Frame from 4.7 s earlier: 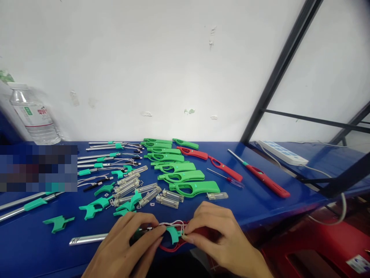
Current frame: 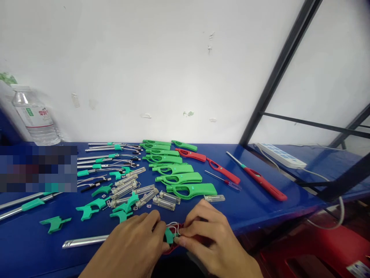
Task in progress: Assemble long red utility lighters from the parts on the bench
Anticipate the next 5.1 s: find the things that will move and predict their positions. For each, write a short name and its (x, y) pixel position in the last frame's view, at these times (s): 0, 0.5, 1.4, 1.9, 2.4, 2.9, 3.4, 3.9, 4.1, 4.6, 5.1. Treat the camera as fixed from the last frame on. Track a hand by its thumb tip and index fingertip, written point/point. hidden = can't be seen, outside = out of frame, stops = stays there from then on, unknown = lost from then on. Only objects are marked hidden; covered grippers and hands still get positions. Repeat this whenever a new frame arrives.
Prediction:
clear plastic gas tank: (164, 204) (164, 204) (164, 204) (162, 202) (162, 198) (162, 183) (167, 179) stops
left hand: (151, 240)/(162, 245) (149, 241)/(164, 243) (142, 228)/(162, 219) (137, 199)/(143, 206) (139, 203)/(145, 208) (143, 199)/(150, 209) (147, 194)/(152, 201) (151, 191)/(156, 196) (152, 191)/(157, 197) (150, 194)/(152, 204) (149, 182)/(157, 184)
right hand: (174, 239)/(179, 245) (186, 226)/(184, 231) (220, 178)/(217, 175) (160, 209)/(160, 199) (162, 204)/(164, 198) (159, 189)/(161, 190) (159, 185)/(166, 184) (162, 184)/(167, 184) (159, 185)/(167, 184) (159, 187)/(167, 185) (156, 195)/(167, 188)

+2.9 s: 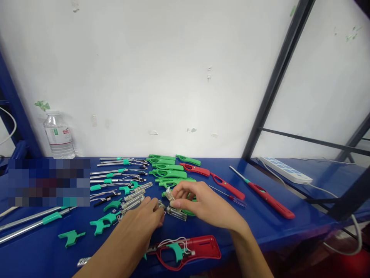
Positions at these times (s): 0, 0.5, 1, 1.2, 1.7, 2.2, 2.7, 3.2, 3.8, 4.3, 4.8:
clear plastic gas tank: (171, 197) (176, 193) (176, 193) (176, 194) (176, 193) (175, 194) (172, 204) (170, 205) (173, 200) stops
left hand: (151, 215)/(157, 225) (156, 208)/(160, 216) (160, 205)/(164, 211) (161, 205)/(164, 212) (159, 208)/(161, 220) (159, 196)/(166, 198) (167, 192)/(164, 197) (171, 196)/(166, 206) (169, 199)/(164, 209) (164, 199)/(162, 215) (166, 202)/(165, 219)
right hand: (168, 203)/(170, 205) (170, 199)/(174, 198) (172, 199)/(176, 198) (169, 199)/(176, 199) (169, 201)/(176, 199) (167, 209)/(175, 202) (162, 227)/(174, 210) (162, 220)/(173, 210) (170, 205)/(172, 200) (166, 209)/(170, 204) (170, 206)/(172, 200)

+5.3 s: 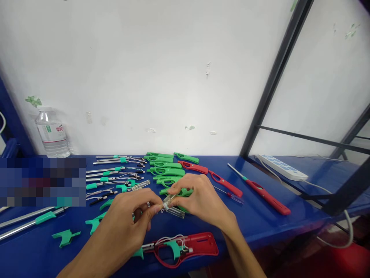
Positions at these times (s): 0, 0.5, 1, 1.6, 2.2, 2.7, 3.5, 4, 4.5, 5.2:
clear plastic gas tank: (169, 200) (189, 183) (190, 222) (186, 219) (186, 219) (187, 214) (186, 220) (185, 221) (186, 225) (189, 227)
left hand: (160, 202)/(161, 218) (163, 234)/(171, 231) (157, 241)/(164, 250) (157, 238)/(164, 251) (161, 238)/(165, 252) (168, 227)/(174, 238) (168, 227)/(175, 238) (170, 224)/(176, 237) (168, 227)/(173, 243) (168, 228)/(174, 242)
right hand: (166, 204)/(168, 198) (182, 188)/(180, 190) (181, 247)/(193, 236) (184, 229)/(192, 233) (183, 228)/(194, 232) (178, 233)/(179, 223) (184, 215)/(190, 229) (183, 222)/(186, 226) (184, 233)/(186, 232) (184, 242)/(187, 233)

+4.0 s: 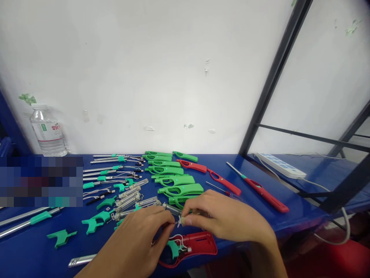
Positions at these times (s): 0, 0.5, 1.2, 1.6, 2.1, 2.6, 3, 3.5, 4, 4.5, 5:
clear plastic gas tank: (183, 220) (185, 224) stops
left hand: (168, 224)/(174, 236) (166, 227)/(172, 242) (166, 227)/(172, 241) (167, 226)/(173, 242) (167, 228)/(173, 243) (166, 230)/(173, 243) (166, 227)/(172, 242) (166, 228)/(171, 244) (168, 226)/(175, 238) stops
right hand: (181, 221)/(184, 225) (182, 232)/(184, 231) (182, 241)/(185, 232) (181, 244)/(185, 232) (181, 243)/(184, 234) (181, 244)/(183, 235) (180, 241)/(181, 234) (180, 240)/(179, 235) (181, 240)/(188, 242) (180, 242)/(188, 241) (180, 239)/(184, 237)

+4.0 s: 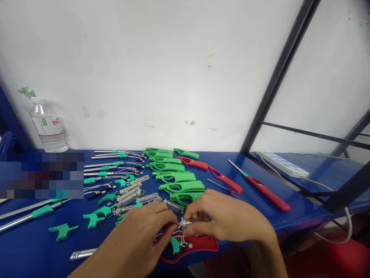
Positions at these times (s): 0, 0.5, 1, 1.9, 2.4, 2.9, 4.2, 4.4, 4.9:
clear plastic gas tank: (187, 223) (186, 224) (186, 222) (196, 228) (191, 233) (190, 235) stops
left hand: (169, 222)/(175, 234) (169, 223)/(173, 238) (172, 220)/(175, 237) (154, 237)/(162, 254) (144, 236)/(164, 242) (149, 234)/(166, 244) (149, 246)/(173, 244) (149, 244)/(178, 236) (158, 246)/(176, 248)
right hand: (182, 237)/(189, 238) (181, 238)/(189, 237) (181, 235)/(185, 233) (188, 246)/(187, 238) (189, 245)/(190, 239) (193, 237)/(182, 238) stops

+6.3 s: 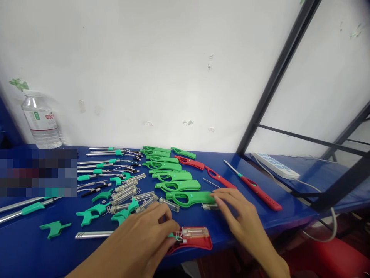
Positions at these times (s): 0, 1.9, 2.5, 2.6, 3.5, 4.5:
red lighter body with metal tube and green trigger: (175, 239) (164, 239) (167, 240) stops
red lighter shell cover: (221, 179) (203, 192) (180, 240) stops
left hand: (165, 233)/(176, 244) (151, 206)/(167, 174) (146, 232)/(158, 234) (145, 230)/(157, 235) (144, 229)/(153, 242) (137, 243)/(152, 243)
right hand: (217, 200)/(209, 199) (219, 204)/(214, 187) (198, 253)/(186, 234) (196, 252)/(186, 235) (195, 251)/(183, 234) (189, 253)/(189, 240)

